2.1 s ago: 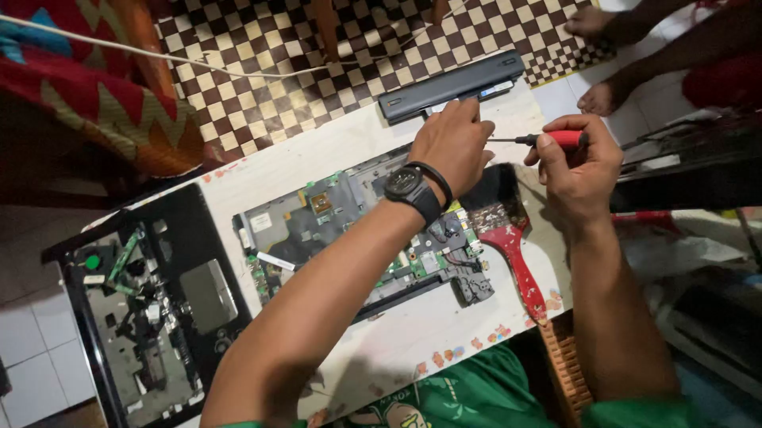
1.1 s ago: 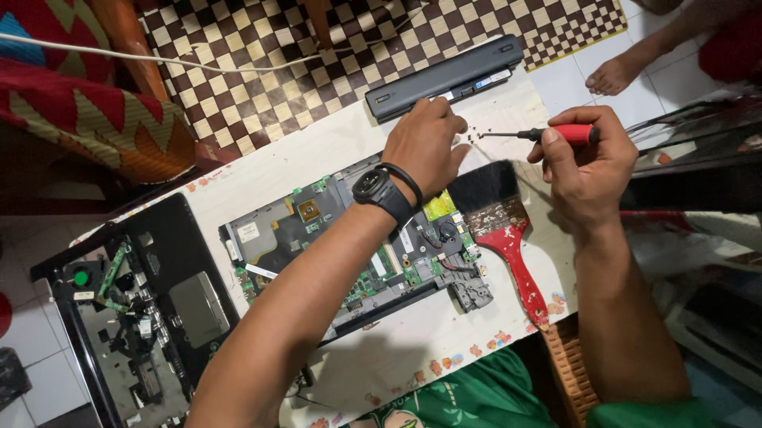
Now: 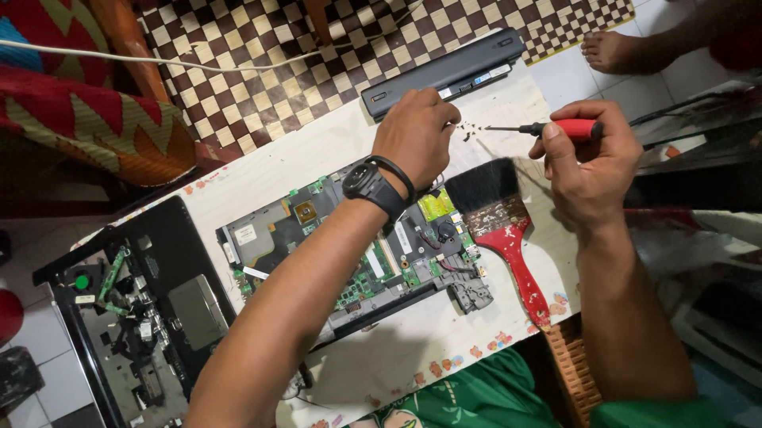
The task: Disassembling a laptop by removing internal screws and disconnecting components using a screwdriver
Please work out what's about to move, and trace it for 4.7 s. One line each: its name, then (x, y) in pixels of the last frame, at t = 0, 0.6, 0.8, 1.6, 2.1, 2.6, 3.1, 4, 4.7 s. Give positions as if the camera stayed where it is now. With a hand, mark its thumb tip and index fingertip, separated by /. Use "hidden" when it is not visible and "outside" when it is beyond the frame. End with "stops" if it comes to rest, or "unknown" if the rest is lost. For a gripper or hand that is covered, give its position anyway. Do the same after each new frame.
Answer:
red-handled screwdriver: (544, 128) (544, 129) (544, 129) (530, 135) (526, 135) (527, 135) (533, 134) (562, 179) (475, 320)
tiny dark screw: hidden hidden hidden hidden (472, 135) hidden hidden hidden (377, 320)
left hand: (450, 124)/(456, 123) (448, 133)/(462, 131) (447, 136)/(467, 132) (441, 131)/(455, 125) (448, 139)/(462, 127) (451, 143)/(470, 137) (446, 141)/(465, 138) (427, 171)/(437, 172) (345, 351)/(366, 330)
right hand: (549, 121)/(558, 120) (547, 121)/(556, 119) (547, 122)/(555, 119) (531, 132)/(540, 122) (526, 133)/(536, 123) (527, 133)/(537, 123) (537, 130)/(545, 123) (583, 176)/(579, 164) (499, 333)/(498, 293)

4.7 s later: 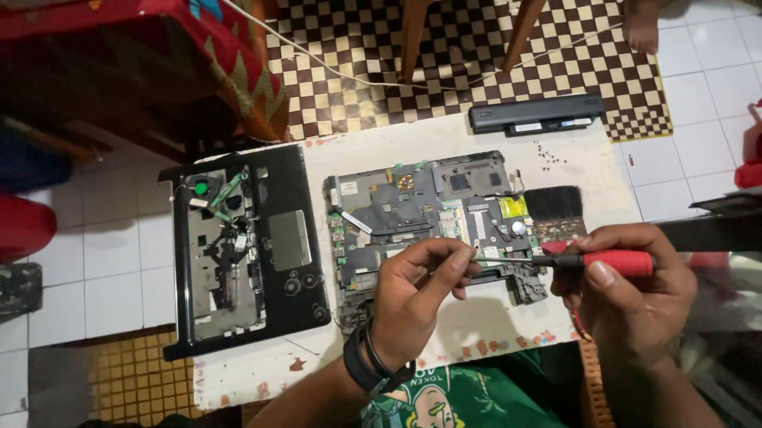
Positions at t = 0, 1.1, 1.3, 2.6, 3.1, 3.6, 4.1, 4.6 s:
red-handled screwdriver: (569, 260) (522, 316) (512, 325) (483, 311) (459, 265) (444, 247) (433, 249) (412, 252)
tiny dark screw: (474, 258) (445, 268) (442, 280) (421, 281) hidden hidden hidden hidden
left hand: (463, 258)/(474, 254) (435, 268)/(450, 266) (433, 278)/(449, 275) (386, 284)/(408, 273) (386, 265)/(391, 257) stops
right hand: (595, 264)/(590, 245) (538, 342)/(536, 314) (523, 347)/(516, 324) (498, 334)/(490, 304) (457, 250)/(457, 260) (435, 231)/(440, 251) (424, 237)/(432, 250) (404, 262)/(403, 240)

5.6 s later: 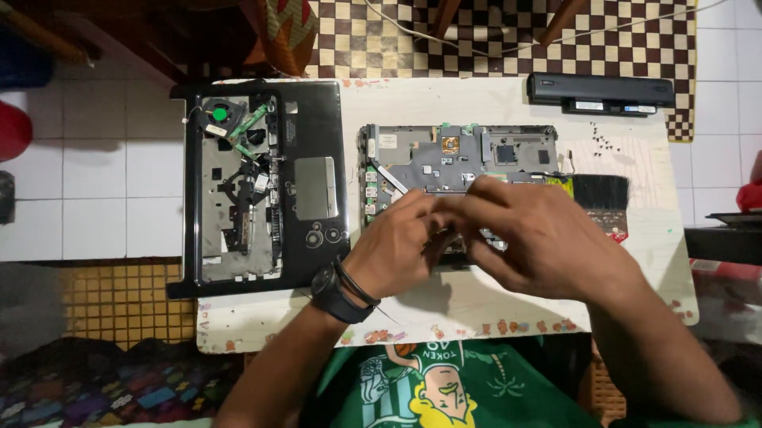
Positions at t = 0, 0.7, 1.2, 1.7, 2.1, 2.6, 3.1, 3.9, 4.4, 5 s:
left hand: (454, 243)/(455, 232) (457, 233)/(465, 203) (470, 248)/(471, 199) (465, 248)/(469, 178) (464, 250)/(467, 174) (437, 241)/(470, 177) (463, 252)/(474, 178) (430, 243)/(465, 171) (423, 226)/(424, 228) (420, 229)/(428, 223)
right hand: (467, 239)/(437, 208) (448, 243)/(487, 226) (447, 250)/(468, 215) (446, 248)/(465, 195) (437, 256)/(449, 195) (469, 236)/(449, 212) (452, 242)/(457, 230) (459, 238)/(465, 226) (471, 236)/(457, 208) (452, 224)/(493, 229)

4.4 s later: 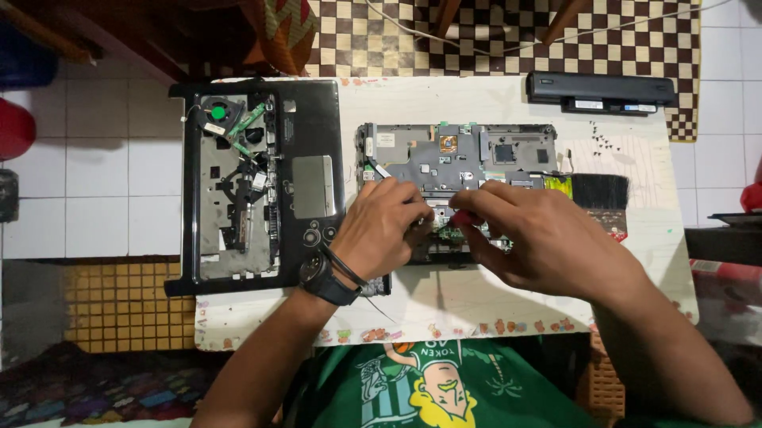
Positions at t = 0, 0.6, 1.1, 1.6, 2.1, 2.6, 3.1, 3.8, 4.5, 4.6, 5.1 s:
red-handled screwdriver: (460, 220) (467, 221) (469, 217) (649, 192) (700, 188) (697, 165) (669, 157) (665, 157) (633, 212) (621, 219) (578, 248)
tiny dark screw: hidden hidden hidden hidden hidden hidden (618, 134) (618, 134) (566, 190) (557, 199) (496, 230)
left hand: (421, 225)/(422, 226) (418, 228)/(426, 222) (431, 224)/(427, 218) (452, 229)/(447, 213) (616, 176)/(607, 156) (583, 153)/(577, 159) (555, 133)/(550, 121) (550, 145)/(547, 132) (569, 208)/(566, 179) (563, 217)/(566, 185) (513, 243)/(501, 217)
right hand: (468, 234)/(454, 206) (450, 222)/(490, 227) (483, 230)/(464, 215) (673, 193)/(675, 177) (719, 189)/(723, 181) (716, 169)/(719, 164) (678, 162)/(683, 153) (675, 161)/(679, 153) (651, 222)/(653, 205) (645, 230)/(645, 213) (616, 257)/(602, 242)

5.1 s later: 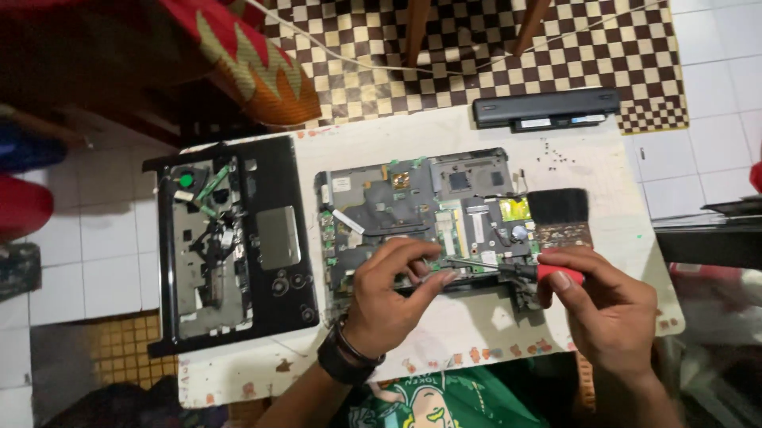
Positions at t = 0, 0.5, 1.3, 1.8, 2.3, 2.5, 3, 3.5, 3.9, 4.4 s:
red-handled screwdriver: (524, 270) (507, 282) (499, 293) (487, 307) (488, 306) (488, 304) (485, 301) (473, 303) (466, 302) (469, 297)
tiny dark screw: (446, 259) (433, 276) (426, 289) (415, 301) (412, 303) (412, 302) (409, 298) (405, 301) (402, 295) (400, 287)
left hand: (452, 275)/(439, 250) (430, 284)/(428, 274) (415, 296)/(418, 288) (406, 309)/(411, 300) (399, 304)/(406, 300) (396, 303)/(406, 299) (397, 300)/(403, 295) (393, 299)/(401, 300) (390, 288)/(392, 303) (383, 280)/(411, 281)
right hand: (558, 275)/(546, 261) (541, 288)/(530, 269) (533, 302)/(522, 282) (518, 322)/(507, 299) (519, 318)/(510, 294) (521, 316)/(511, 293) (515, 316)/(507, 291) (498, 325)/(480, 300) (487, 325)/(469, 295) (495, 315)/(496, 284)

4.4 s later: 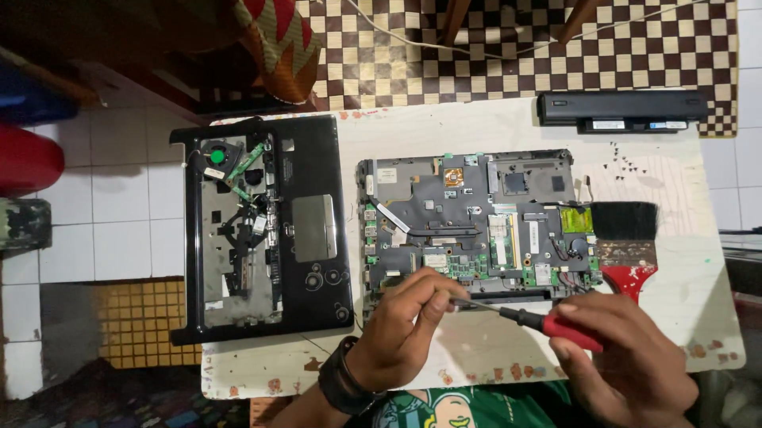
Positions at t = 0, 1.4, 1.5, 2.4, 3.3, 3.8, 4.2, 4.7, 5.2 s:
red-handled screwdriver: (531, 320) (464, 272) (462, 272) (445, 275) (444, 272) (444, 279) (441, 276) stops
left hand: (441, 295)/(467, 295) (403, 267)/(431, 260) (403, 268)/(431, 259) (407, 280)/(426, 250) (437, 287)/(444, 248) (442, 289)/(445, 274) (438, 295)/(445, 268) (433, 293)/(444, 263) (424, 290)/(447, 254)
right hand: (561, 343)/(566, 309) (469, 284)/(476, 257) (467, 285)/(474, 257) (438, 293)/(459, 267) (431, 289)/(466, 275) (426, 279)/(482, 287) (439, 288)/(460, 280) (436, 290)/(457, 273) (427, 285)/(445, 270)

